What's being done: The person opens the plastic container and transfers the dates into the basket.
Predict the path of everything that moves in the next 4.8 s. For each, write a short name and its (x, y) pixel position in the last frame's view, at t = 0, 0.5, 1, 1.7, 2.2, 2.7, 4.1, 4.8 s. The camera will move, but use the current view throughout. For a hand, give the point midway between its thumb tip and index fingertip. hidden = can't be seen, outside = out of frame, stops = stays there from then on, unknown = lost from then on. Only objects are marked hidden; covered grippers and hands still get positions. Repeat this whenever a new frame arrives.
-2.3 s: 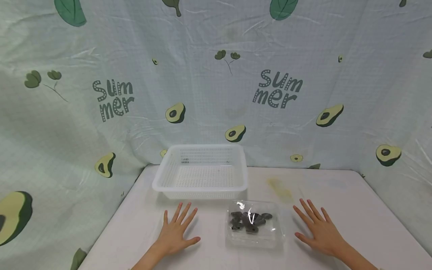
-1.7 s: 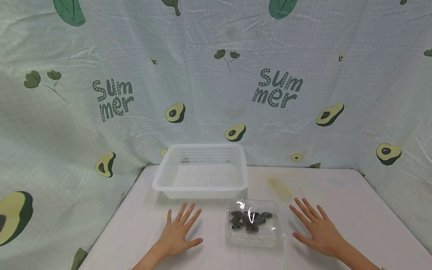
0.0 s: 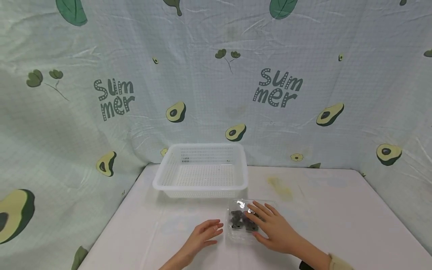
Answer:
left hand: (216, 223) (220, 228) (224, 232) (225, 233) (225, 233) (225, 233) (224, 233) (228, 227)
right hand: (246, 224) (233, 230) (226, 234) (224, 235) (223, 234) (223, 234) (252, 235) (273, 238)

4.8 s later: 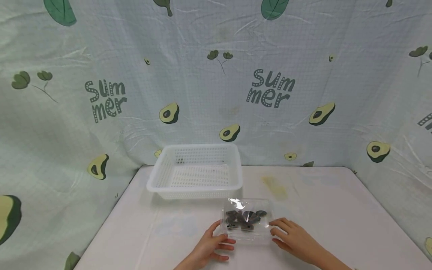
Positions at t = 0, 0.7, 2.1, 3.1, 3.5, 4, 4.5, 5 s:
right hand: (267, 237) (272, 237) (272, 220) (272, 181) (279, 193) (270, 216) (261, 220) (258, 221)

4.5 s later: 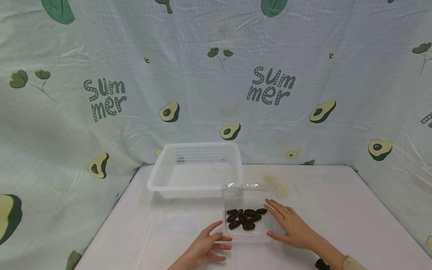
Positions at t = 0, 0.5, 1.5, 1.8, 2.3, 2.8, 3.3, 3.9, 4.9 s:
left hand: (219, 228) (217, 225) (233, 212) (239, 216) (241, 221) (242, 222) (243, 221) (243, 221) (240, 219)

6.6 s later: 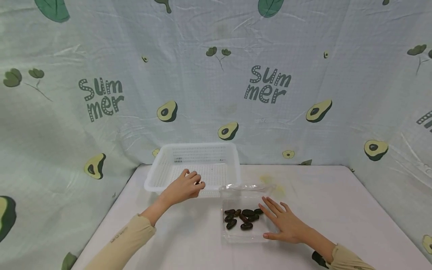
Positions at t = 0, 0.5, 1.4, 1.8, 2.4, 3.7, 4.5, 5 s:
small dark brown date: (202, 184) (201, 164) (199, 158) (202, 179) stops
left hand: (197, 186) (195, 166) (195, 158) (195, 158) (195, 160) (219, 218) (237, 220) (245, 225)

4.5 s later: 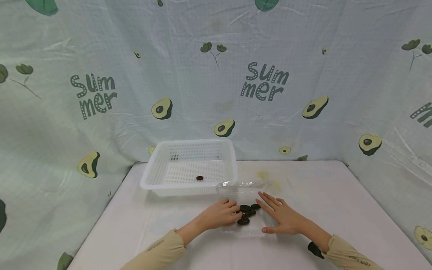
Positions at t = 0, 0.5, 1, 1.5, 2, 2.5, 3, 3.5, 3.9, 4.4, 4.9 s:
large dark brown date: (244, 221) (244, 221) (243, 222) (243, 222) (242, 219) (235, 217) (221, 217) (198, 187) (193, 165) (194, 152) (198, 154)
left hand: (235, 218) (243, 222) (243, 224) (242, 224) (240, 220) (234, 218) (219, 218) (197, 188) (192, 166) (192, 153) (196, 155)

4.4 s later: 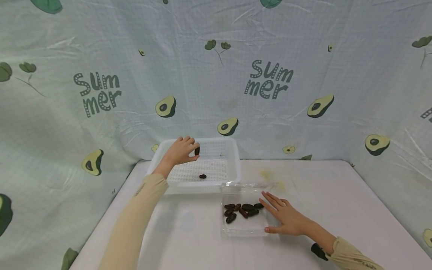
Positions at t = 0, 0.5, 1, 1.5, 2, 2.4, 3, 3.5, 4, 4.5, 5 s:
large dark brown date: (197, 151) (201, 153) (201, 155) (210, 164) stops
left hand: (195, 152) (199, 154) (199, 156) (198, 157) (201, 164) (204, 183) (221, 212) (238, 215) (250, 215) (253, 212) (255, 216)

